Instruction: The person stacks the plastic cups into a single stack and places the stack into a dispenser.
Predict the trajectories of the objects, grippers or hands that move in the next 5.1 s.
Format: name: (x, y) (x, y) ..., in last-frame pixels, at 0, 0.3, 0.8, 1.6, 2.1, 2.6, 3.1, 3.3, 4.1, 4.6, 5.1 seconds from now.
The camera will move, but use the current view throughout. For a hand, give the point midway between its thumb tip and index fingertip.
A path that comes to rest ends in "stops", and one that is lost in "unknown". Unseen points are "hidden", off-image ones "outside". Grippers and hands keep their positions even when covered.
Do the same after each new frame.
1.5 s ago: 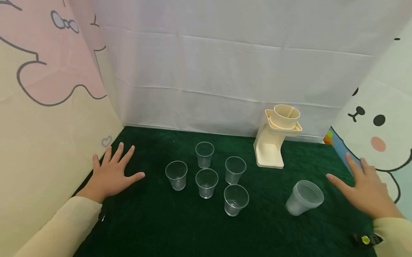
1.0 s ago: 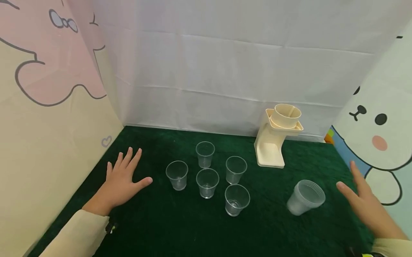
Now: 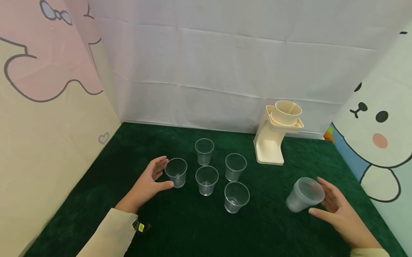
clear plastic cup: (176, 173) (176, 173) (176, 173) (177, 173) (177, 173) (176, 171) (177, 162) (182, 158) (234, 162) (262, 165) (295, 166)
left hand: (168, 169) (171, 169) (172, 169) (175, 170) (175, 169) (176, 168) (177, 159) (182, 154) (234, 159) (263, 160) (296, 164)

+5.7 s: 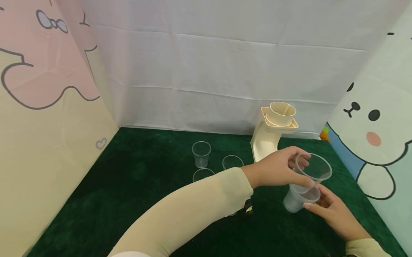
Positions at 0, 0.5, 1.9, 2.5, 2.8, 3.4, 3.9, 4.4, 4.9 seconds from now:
clear plastic cup: (310, 173) (317, 172) (312, 181) (307, 188) (305, 190) (302, 192) stops
left hand: (311, 169) (318, 168) (313, 179) (306, 184) (306, 186) (301, 174) (288, 172) (263, 172) (221, 170)

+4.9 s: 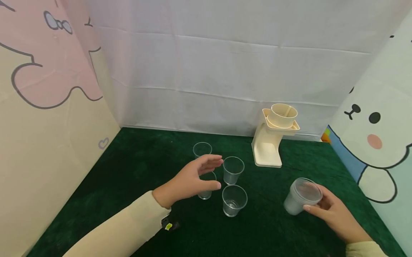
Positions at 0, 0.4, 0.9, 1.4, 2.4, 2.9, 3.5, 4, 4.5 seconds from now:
clear plastic cup: (205, 185) (205, 185) (205, 185) (205, 185) (205, 182) (205, 180) (211, 165) (235, 165) (261, 172)
left hand: (220, 170) (200, 168) (199, 174) (204, 179) unknown

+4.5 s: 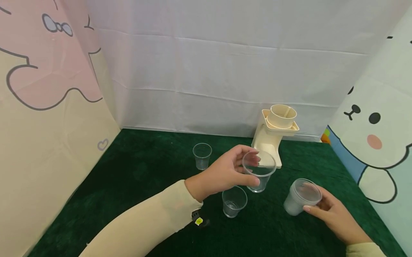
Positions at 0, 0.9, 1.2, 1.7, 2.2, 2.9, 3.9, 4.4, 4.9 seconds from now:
clear plastic cup: (259, 171) (287, 178) (296, 176) (304, 175) (314, 176) (313, 183) (305, 194) stops
left hand: (257, 166) (287, 173) (296, 171) (306, 171) (315, 172) (313, 179) (306, 186) (305, 186) (299, 189)

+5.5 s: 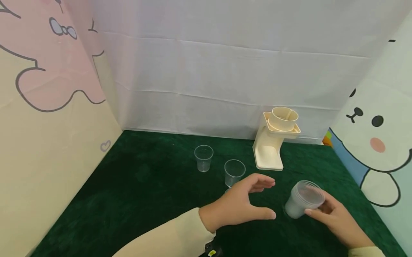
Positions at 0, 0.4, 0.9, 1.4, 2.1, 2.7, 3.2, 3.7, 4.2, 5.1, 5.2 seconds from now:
clear plastic cup: (235, 197) (235, 197) (235, 197) (235, 197) (235, 201) (235, 203) (235, 201) (239, 198) (245, 196) (273, 194) (275, 193)
left hand: (274, 195) (251, 191) (236, 191) (235, 193) (236, 197) (238, 201) (237, 200) (241, 198) (248, 194) (276, 192) (279, 191)

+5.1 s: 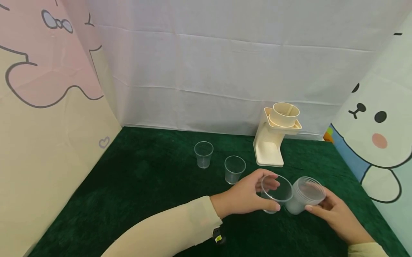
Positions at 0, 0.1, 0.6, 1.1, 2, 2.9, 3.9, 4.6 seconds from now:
clear plastic cup: (275, 193) (277, 192) (292, 185) (304, 178) (317, 168) (316, 179) (310, 188) (307, 192)
left hand: (277, 190) (280, 188) (294, 181) (307, 175) (321, 163) (319, 174) (313, 184) (300, 189)

